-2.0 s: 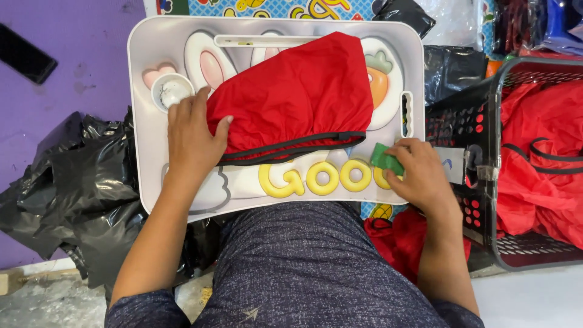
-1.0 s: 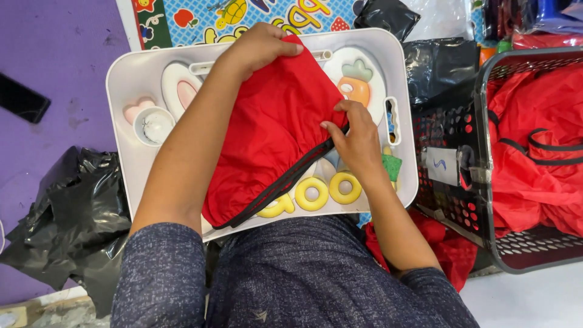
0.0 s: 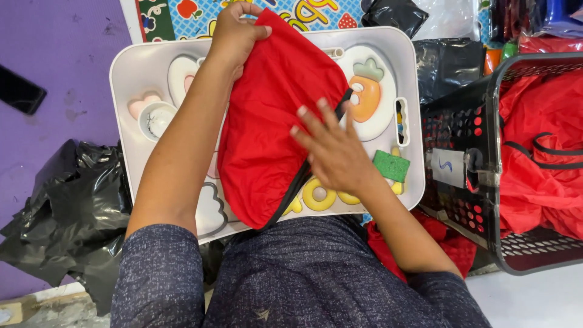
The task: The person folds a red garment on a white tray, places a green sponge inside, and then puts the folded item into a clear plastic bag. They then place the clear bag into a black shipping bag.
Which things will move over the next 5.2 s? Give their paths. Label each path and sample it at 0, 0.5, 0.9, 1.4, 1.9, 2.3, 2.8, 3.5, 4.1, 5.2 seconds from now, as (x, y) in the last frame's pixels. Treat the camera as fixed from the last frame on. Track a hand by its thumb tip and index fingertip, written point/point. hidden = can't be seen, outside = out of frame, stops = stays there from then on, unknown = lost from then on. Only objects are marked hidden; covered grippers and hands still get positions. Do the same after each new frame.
red garment with black trim: (276, 118) (272, 115) (273, 117) (280, 119) (274, 117) (272, 117) (276, 117) (278, 117) (267, 125) (278, 96)
left hand: (268, 29)/(261, 13) (237, 22)/(224, 1) (251, 230)/(258, 169) (254, 197)/(253, 175) (242, 162)/(242, 151) (246, 149)/(243, 136) (245, 172)/(244, 140) (237, 165)/(235, 149) (230, 145)/(229, 136) (302, 124)/(290, 99)
right hand: (311, 154)/(292, 129) (284, 221)/(267, 181) (281, 220)/(268, 185) (278, 197)/(277, 182) (300, 166)/(303, 157) (299, 153)/(290, 142) (288, 215)/(285, 148) (300, 183)/(296, 153) (309, 154)/(310, 134) (319, 132)/(332, 117)

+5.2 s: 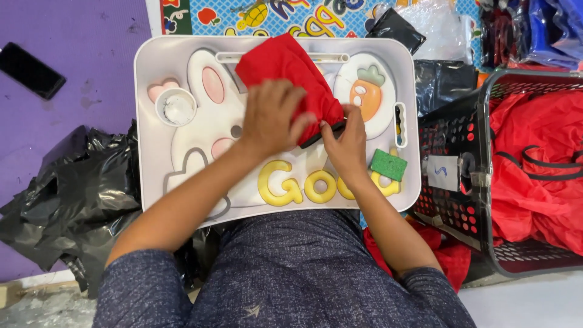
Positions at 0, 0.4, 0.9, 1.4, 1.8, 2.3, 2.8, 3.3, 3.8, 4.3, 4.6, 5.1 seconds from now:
red garment with black trim: (290, 87) (286, 93) (291, 98) (305, 101) (301, 105) (300, 109) (299, 111) (296, 110) (288, 102) (281, 111) (280, 110) (288, 110)
left hand: (310, 112)/(301, 88) (293, 149)/(312, 120) (299, 160)/(312, 142) (292, 148)/(298, 132) (293, 158)/(295, 120) (287, 140)/(281, 116) (274, 131)/(261, 118) (275, 131)/(274, 109) (278, 138)/(286, 138) (268, 176)/(277, 154) (261, 166)/(273, 148) (253, 168)/(269, 136)
right hand: (325, 124)/(337, 111) (301, 148)/(309, 134) (313, 71)/(326, 81) (343, 86)/(344, 63) (310, 91)/(303, 70) (312, 88)/(307, 65) (313, 88)/(307, 66) (319, 86)/(321, 56) (353, 85)/(356, 56) (302, 116)/(295, 89) (302, 121)/(300, 90) (279, 163)/(275, 149)

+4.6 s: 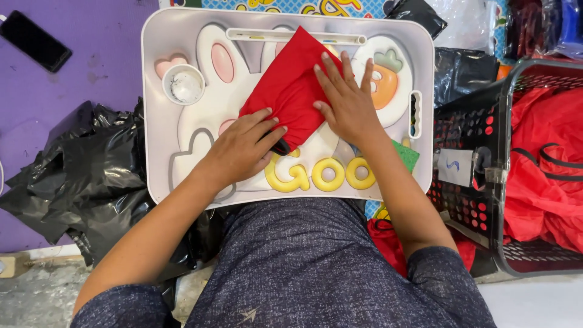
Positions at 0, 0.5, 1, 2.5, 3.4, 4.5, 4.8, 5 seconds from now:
red garment with black trim: (291, 91) (300, 92) (297, 86) (299, 78) (296, 79) (319, 67) stops
left hand: (268, 149)/(282, 130) (261, 151)/(278, 117) (274, 94)/(271, 93) (309, 92)/(314, 62) (300, 88)/(305, 57) (321, 83)/(320, 45) stops
right hand: (313, 104)/(313, 70) (287, 147)/(284, 131) (308, 113)/(313, 88) (306, 107)/(306, 81) (290, 101)/(301, 53) (459, 43)/(460, 36) (437, 45)/(447, 48) (446, 47)/(441, 46)

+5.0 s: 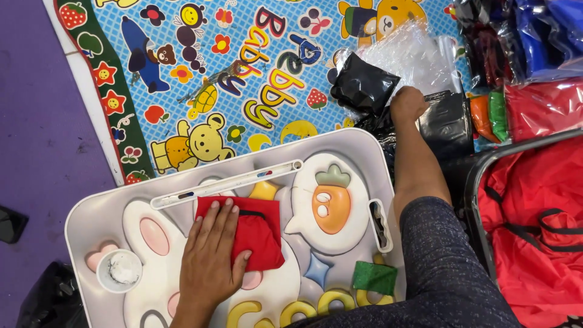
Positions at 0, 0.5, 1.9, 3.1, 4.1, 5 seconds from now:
red garment with black trim: (240, 232) (238, 235) (233, 312) (245, 291) outside (246, 295)
clear plastic bag: (417, 64) (455, 53) (177, 308) outside outside (148, 310)
left hand: (248, 248)/(237, 208) (244, 250)/(238, 227) outside/(213, 307) outside/(164, 321) (192, 326)/(187, 323) outside/(215, 322)
right hand: (402, 99)/(397, 98) (433, 68)/(434, 67) (211, 295)/(203, 294) (247, 293)/(234, 253) outside/(284, 314) (235, 318)/(268, 268)

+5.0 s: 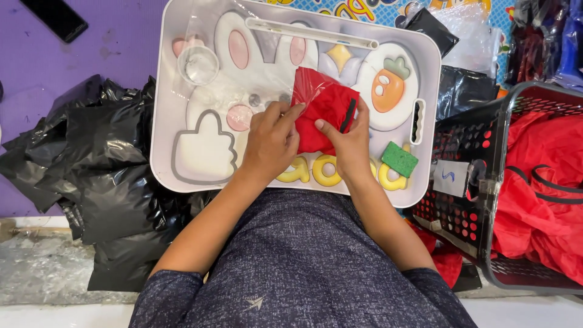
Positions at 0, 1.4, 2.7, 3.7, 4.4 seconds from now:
red garment with black trim: (323, 109) (323, 100) (313, 88) (311, 85) (318, 105)
clear plastic bag: (260, 73) (284, 82) (295, 76) (306, 83) (324, 106)
left hand: (294, 125)/(303, 108) (297, 137)/(284, 124) (319, 145)/(310, 108) (299, 141)/(293, 109) (238, 120)/(229, 66)
right hand: (312, 119)/(346, 97) (318, 102)/(344, 90) (325, 111)/(331, 108) (328, 122)/(336, 107) (332, 128)/(340, 107)

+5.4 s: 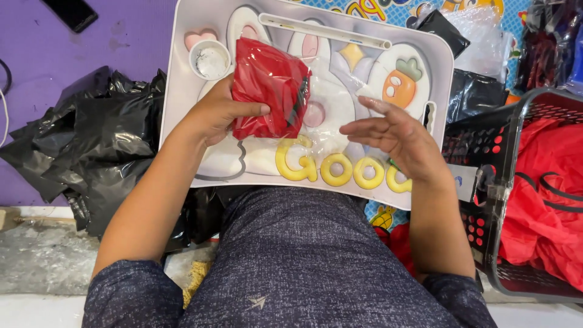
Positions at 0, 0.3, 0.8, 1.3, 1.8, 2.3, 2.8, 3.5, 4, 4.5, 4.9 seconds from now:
red garment with black trim: (271, 91) (263, 89) (295, 102) (310, 121) (310, 120) (309, 123) (309, 123) (315, 132) (322, 105) (319, 88) (316, 86)
clear plastic bag: (301, 98) (302, 86) (313, 77) (314, 91) (313, 90) (313, 86) (317, 88) (317, 95) (322, 85) (320, 79) (317, 78)
left hand: (274, 115)/(267, 80) (272, 102)/(256, 80) (290, 116)/(276, 97) (291, 133)/(297, 107) (312, 129)/(318, 97) (309, 131)/(313, 98) (308, 132)/(314, 98) (274, 137)/(295, 118) (288, 111)/(281, 96) (290, 89)/(283, 79) (289, 82)/(272, 67)
right hand: (397, 127)/(363, 98) (417, 79)/(429, 69) (319, 118)/(336, 102) (347, 135)/(361, 105) (308, 154)/(317, 109) (305, 153)/(312, 108) (308, 167)/(311, 117) (331, 158)/(321, 116) (343, 126)/(347, 100) (341, 103)/(362, 70) (347, 97)/(371, 80)

